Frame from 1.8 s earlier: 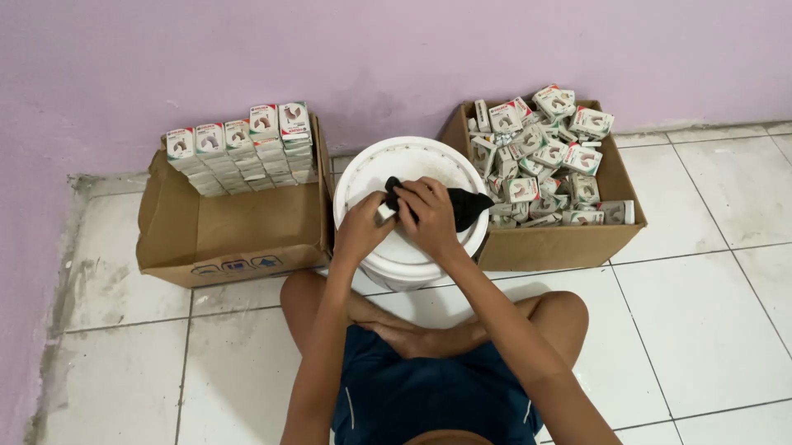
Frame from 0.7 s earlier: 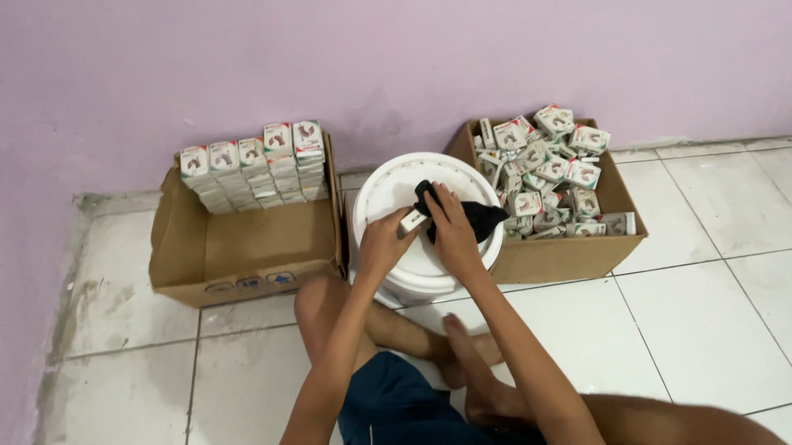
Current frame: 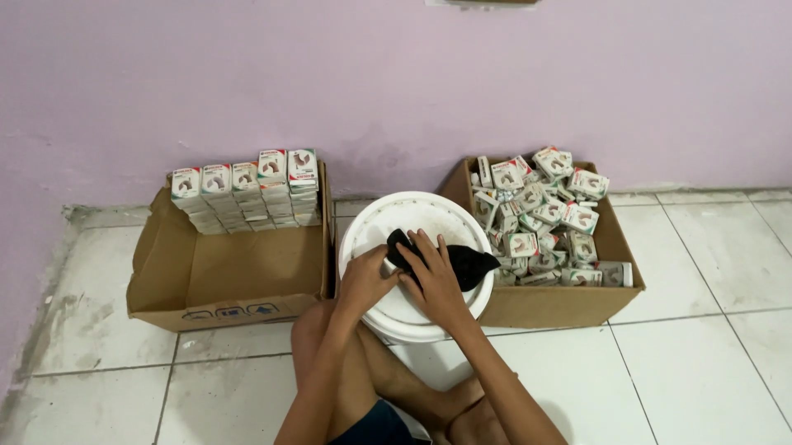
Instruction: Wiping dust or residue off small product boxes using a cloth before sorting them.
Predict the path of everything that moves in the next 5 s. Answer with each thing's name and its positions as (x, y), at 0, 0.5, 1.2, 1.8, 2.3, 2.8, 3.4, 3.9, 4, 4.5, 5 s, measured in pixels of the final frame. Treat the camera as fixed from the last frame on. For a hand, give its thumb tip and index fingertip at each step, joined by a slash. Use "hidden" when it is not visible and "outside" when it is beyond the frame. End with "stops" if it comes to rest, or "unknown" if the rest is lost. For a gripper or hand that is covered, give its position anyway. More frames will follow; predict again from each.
small white product box: (394, 263) (398, 258) (398, 264) (404, 248) (398, 259) (410, 252) stops
left hand: (401, 271)/(397, 252) (405, 266)/(408, 245) (393, 274)/(395, 244) (397, 265)/(395, 236) (399, 257)/(394, 240) (407, 279)/(392, 247) (396, 279)/(389, 254) (394, 279)/(390, 249) (392, 277)/(391, 248) (398, 276)/(391, 250) (397, 280)/(395, 233)
right hand: (399, 273)/(394, 244) (414, 264)/(407, 239) (395, 284)/(398, 245) (408, 272)/(395, 242) (398, 281)/(405, 239) (409, 289)/(390, 256) (393, 274)/(388, 253) stops

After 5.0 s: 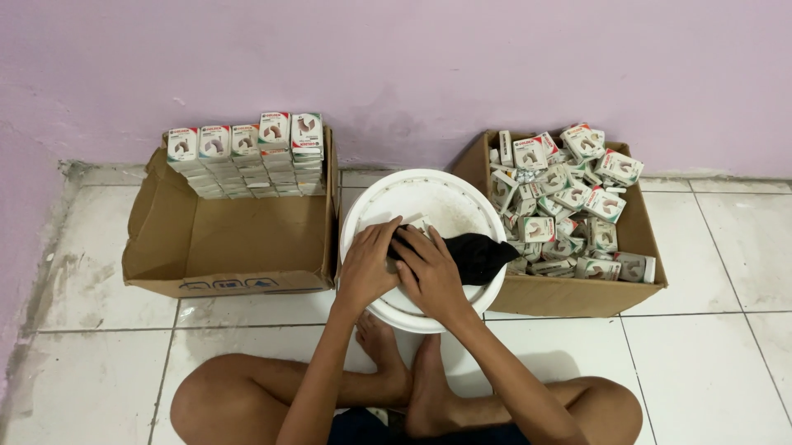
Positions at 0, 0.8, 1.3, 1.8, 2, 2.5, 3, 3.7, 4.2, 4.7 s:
left hand: (400, 270)/(401, 219) (395, 271)/(396, 216) (397, 271)/(394, 215) (398, 270)/(395, 215) (404, 269)/(397, 216) (403, 270)/(395, 215) (400, 270)/(393, 216) (401, 267)/(387, 215) stops
right hand: (396, 260)/(390, 242) (391, 265)/(391, 240) (388, 270)/(387, 242) (392, 265)/(395, 235) (401, 257)/(406, 229) (400, 259)/(399, 235) (396, 264)/(392, 240) (394, 263)/(390, 244) (387, 259)/(384, 242) (407, 239)/(418, 215)

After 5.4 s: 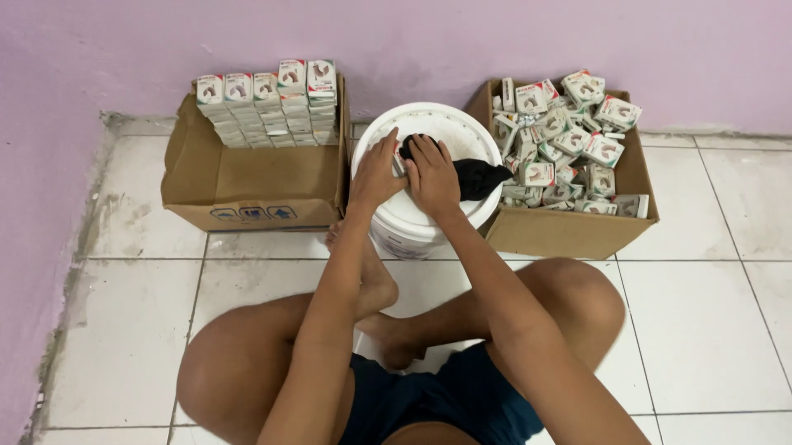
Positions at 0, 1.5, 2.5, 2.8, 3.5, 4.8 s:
small white product box: (402, 161) (427, 143) (424, 155) (430, 149) (422, 166) (422, 163)
black cloth: (468, 176) (472, 158) stops
left hand: (406, 176)/(397, 129) (425, 183)/(417, 122) (430, 188)/(417, 122) (425, 190)/(418, 126) stops
right hand: (405, 159)/(408, 142) (416, 195)/(409, 155) (424, 180)/(422, 144) (416, 194)/(407, 167) (423, 173)/(422, 140) (418, 182)/(414, 148)

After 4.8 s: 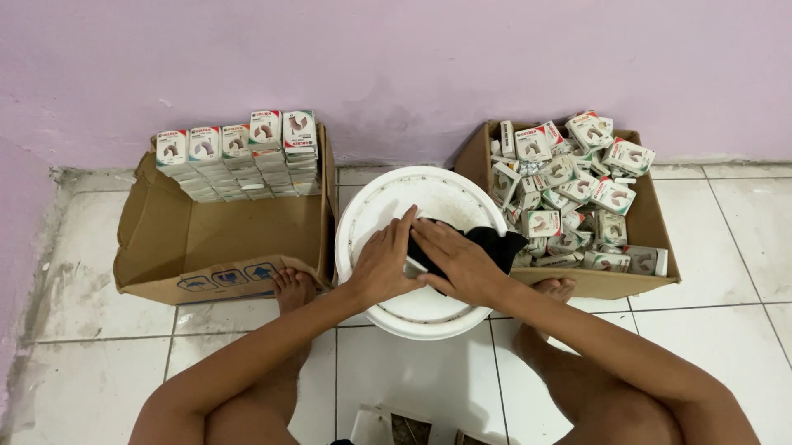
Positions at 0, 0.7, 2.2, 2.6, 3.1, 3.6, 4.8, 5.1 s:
small white product box: (420, 247) (425, 233) (423, 247) (436, 236) (422, 235) (413, 245) stops
left hand: (423, 282)/(415, 208) (424, 285)/(416, 208) (425, 261)/(420, 240) (422, 264)/(414, 249) (422, 257)/(415, 211) (424, 270)/(420, 218) (420, 277)/(409, 214) (430, 272)/(414, 220)
right hand: (416, 276)/(409, 235) (414, 283)/(404, 245) (453, 244)/(434, 215) (440, 258)/(415, 237) (457, 243)/(440, 205) (437, 259)/(424, 221) (424, 262)/(418, 226) (435, 261)/(415, 227)

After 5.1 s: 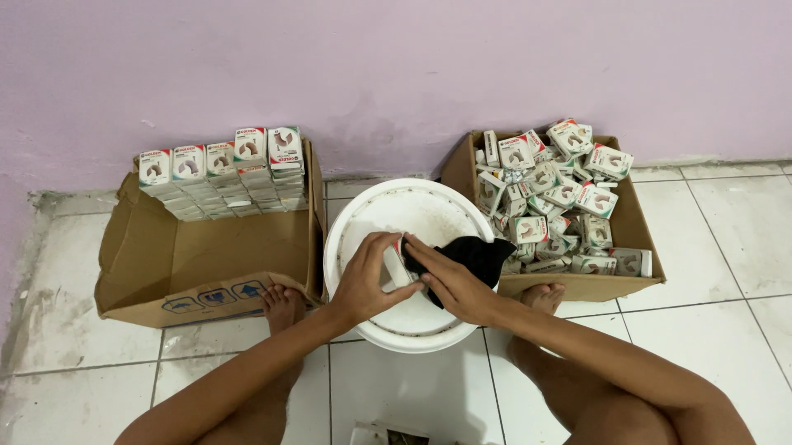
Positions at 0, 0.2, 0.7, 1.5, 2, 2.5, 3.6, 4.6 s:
left hand: (419, 285)/(401, 234) (420, 293)/(399, 240) (420, 296)/(393, 231) (417, 289)/(389, 246) (417, 284)/(395, 239) stops
right hand: (424, 274)/(402, 241) (420, 283)/(399, 255) (419, 284)/(391, 265) (423, 278)/(400, 250) (423, 276)/(403, 249) (422, 277)/(403, 250) (405, 324)/(393, 255) (408, 317)/(396, 255)

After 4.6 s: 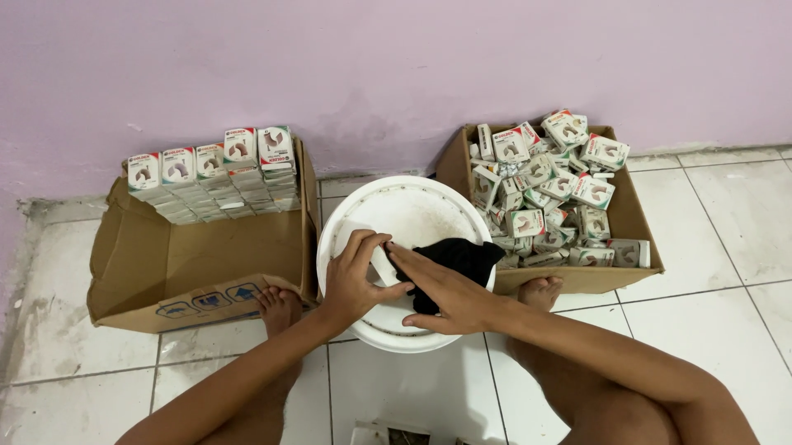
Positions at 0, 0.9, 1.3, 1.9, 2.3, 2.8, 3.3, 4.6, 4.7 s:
small white product box: (385, 266) (401, 260) (399, 265) (400, 266) (401, 266) (405, 270) (403, 269) (382, 280) (381, 288)
left hand: (412, 285)/(390, 238) (413, 281)/(394, 254) (408, 275)/(399, 253) (411, 277)/(402, 251) (404, 282)/(392, 264) (410, 283)/(404, 256) (407, 283)/(401, 257) (392, 313)/(365, 270) (399, 320)/(366, 281)
right hand: (404, 318)/(391, 256) (429, 255)/(417, 226) (426, 267)/(409, 235) (429, 263)/(412, 230) (418, 277)/(393, 255) (444, 262)/(423, 229) (434, 267)/(414, 241) (423, 287)/(395, 273) (423, 292)/(393, 275)

